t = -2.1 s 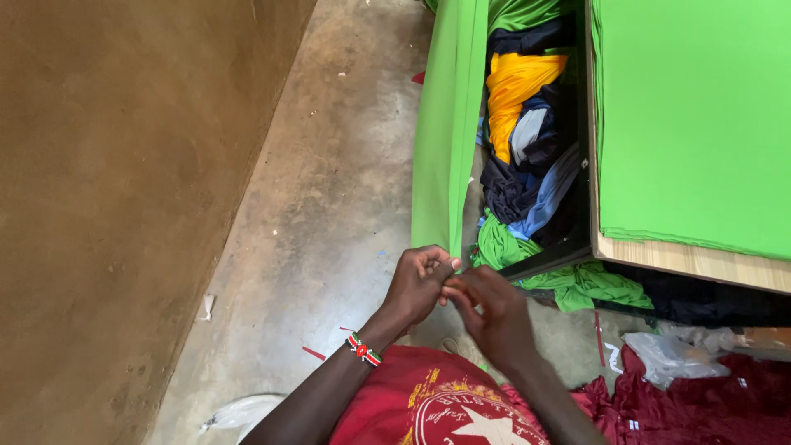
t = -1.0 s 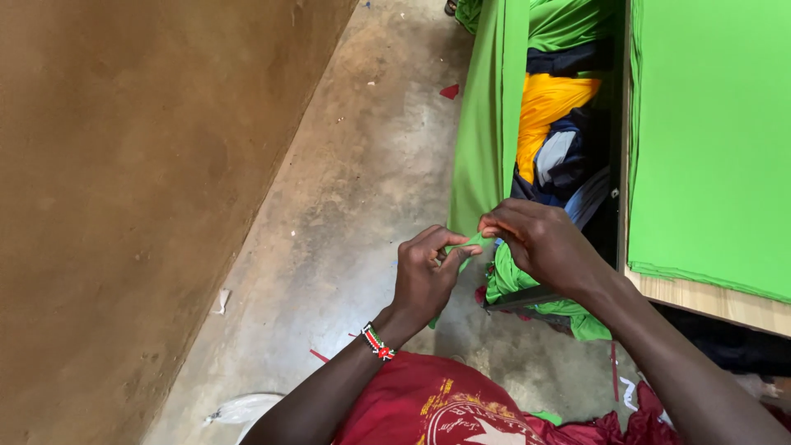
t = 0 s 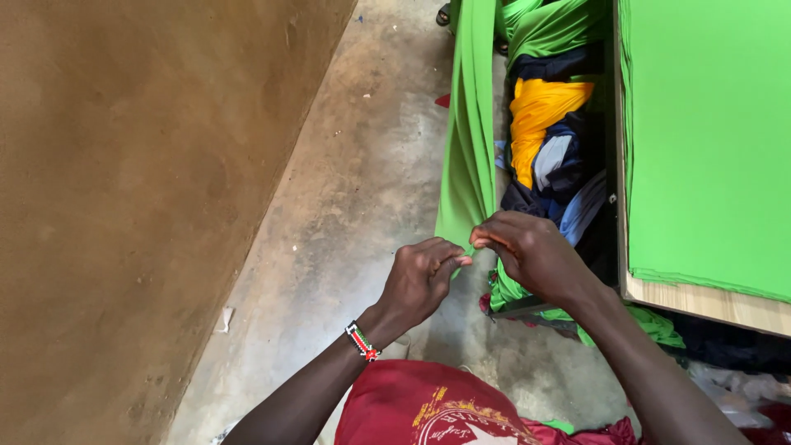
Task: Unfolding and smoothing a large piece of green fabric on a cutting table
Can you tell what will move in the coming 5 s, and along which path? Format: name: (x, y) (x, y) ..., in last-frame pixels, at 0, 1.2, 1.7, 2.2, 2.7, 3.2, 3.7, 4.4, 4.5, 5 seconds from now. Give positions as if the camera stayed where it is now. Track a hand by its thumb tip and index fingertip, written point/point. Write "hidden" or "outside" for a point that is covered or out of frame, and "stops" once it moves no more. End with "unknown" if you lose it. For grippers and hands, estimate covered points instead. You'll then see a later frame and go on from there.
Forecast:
large green fabric sheet: (470, 130) (386, 45) (325, 81) (526, 121) outside outside outside outside outside outside
right hand: (477, 241)/(475, 244) (397, 200)/(382, 197) (460, 251)/(452, 258) outside outside outside outside outside outside outside

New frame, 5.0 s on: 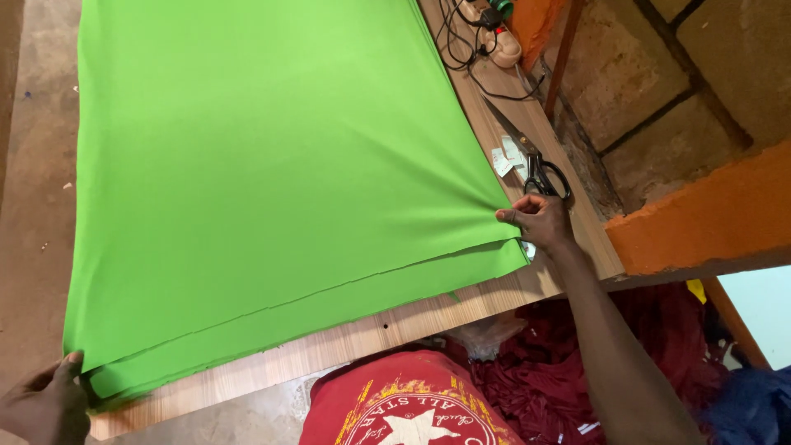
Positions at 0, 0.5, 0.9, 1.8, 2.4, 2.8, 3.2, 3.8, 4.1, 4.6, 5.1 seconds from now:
large green fabric sheet: (272, 148) (274, 161) (286, 180) (301, 193) (300, 194) (301, 197) (304, 200) (295, 203) (288, 202) (277, 192) (272, 189)
left hand: (76, 348)/(72, 355) (81, 347)/(77, 358) (82, 360)/(78, 366) (86, 379)/(82, 392) (84, 385)/(78, 400) (82, 391)/(79, 397) (88, 388)/(83, 399) (85, 373)/(73, 369) (301, 242)/(287, 231) (459, 232)/(433, 192) (442, 228)/(432, 198)
right hand: (497, 214)/(512, 216) (502, 218)/(518, 219) (507, 228)/(520, 230) (515, 234)/(530, 239) (521, 235)/(533, 237) (521, 237)/(536, 238) (516, 241)/(534, 249) (520, 245)/(528, 251) (512, 239)/(519, 236) (515, 236)/(517, 228) (445, 228)/(459, 200)

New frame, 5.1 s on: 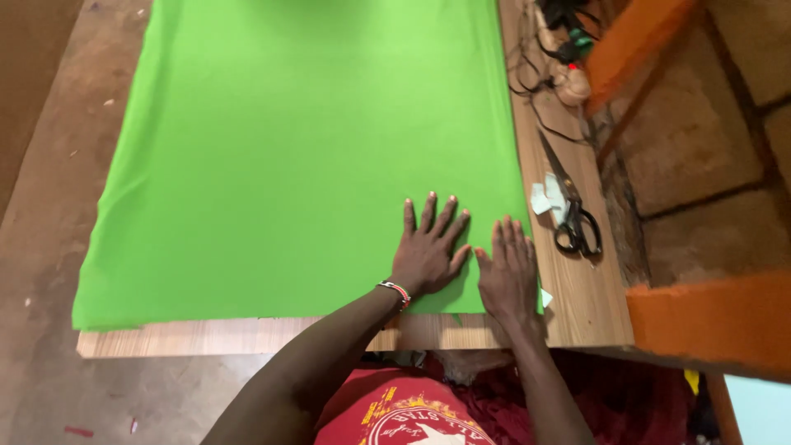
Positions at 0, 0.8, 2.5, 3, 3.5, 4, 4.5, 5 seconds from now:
large green fabric sheet: (315, 161) (346, 138) (312, 129) (302, 110) (282, 90) (242, 72) (246, 69) (240, 76)
left hand: (471, 248)/(469, 215) (324, 179)/(301, 153) (180, 203)/(156, 176) (180, 199)/(143, 176) (179, 199)/(138, 174) (135, 189)/(108, 180) (142, 171)/(131, 168) (159, 164)/(155, 161)

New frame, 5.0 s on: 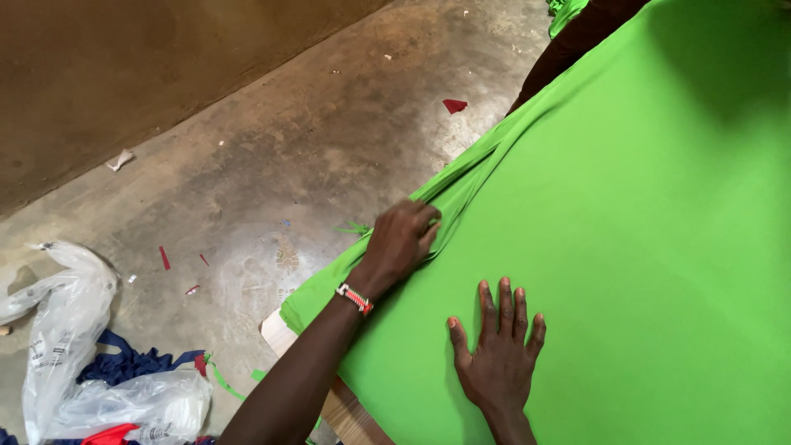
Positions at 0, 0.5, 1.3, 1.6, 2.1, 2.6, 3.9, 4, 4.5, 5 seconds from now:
large green fabric sheet: (593, 241) (592, 246) (594, 250) (605, 238) (626, 219) (640, 207) (550, 248) (551, 251) (564, 272) (569, 261)
left hand: (439, 227)/(438, 220) (425, 218)/(421, 199) (449, 190)/(458, 158) (474, 160)/(479, 136) (510, 130)/(504, 108) (539, 100)/(533, 83) (317, 257)/(312, 246) (333, 273)/(320, 250) (333, 287)/(316, 268) (312, 275)/(301, 280)

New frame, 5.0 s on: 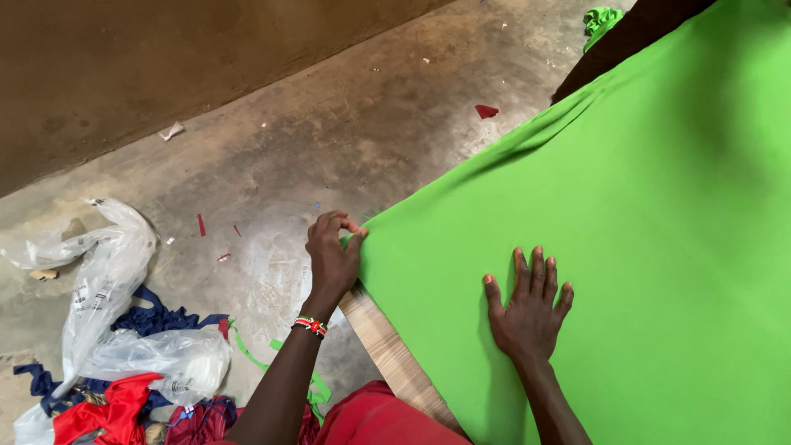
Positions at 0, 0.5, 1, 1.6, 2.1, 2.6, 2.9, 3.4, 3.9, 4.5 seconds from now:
large green fabric sheet: (606, 235) (615, 240) (671, 233) (687, 225) (668, 254) (626, 299) (598, 321) (635, 325) (657, 330) (659, 317)
left hand: (364, 233)/(354, 236) (361, 232)/(351, 232) (417, 203)/(417, 187) (541, 144)/(521, 106) (558, 226)/(556, 182) (513, 252)/(515, 208) (517, 260)/(517, 212) (523, 263)/(521, 213) (530, 264)/(524, 210) (530, 263)/(523, 210)
right hand: (488, 279)/(519, 253) (487, 278)/(519, 252) (488, 283)/(522, 253) (490, 282)/(528, 252) (490, 281)/(527, 253) (492, 288)/(525, 258) (597, 412)/(654, 409) outside outside outside

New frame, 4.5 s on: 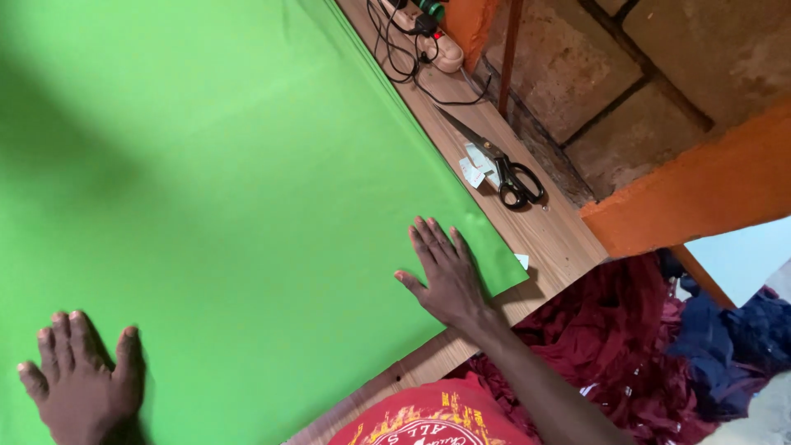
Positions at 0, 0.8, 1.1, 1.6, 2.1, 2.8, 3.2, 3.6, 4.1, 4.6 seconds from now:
large green fabric sheet: (216, 210) (212, 190) (229, 179) (234, 176) (229, 170) (229, 178) (226, 175) (227, 177) (240, 180) (231, 181)
left hand: (129, 330)/(71, 314) (128, 330)/(72, 314) (230, 287)/(206, 268) (476, 250)/(481, 223) (479, 255)/(483, 225) (471, 260)/(479, 251) (482, 259)/(488, 246) (475, 256)/(480, 251) (471, 261)/(492, 251) (470, 265)/(483, 253)
right hand: (400, 275)/(415, 225) (461, 262)/(482, 215) (479, 257)/(501, 219) (489, 249)/(500, 248) (497, 255)/(509, 254) (494, 274)/(511, 253) (502, 266)/(514, 259) (504, 263)/(514, 261) (489, 277)/(499, 275) (497, 269)/(506, 260)

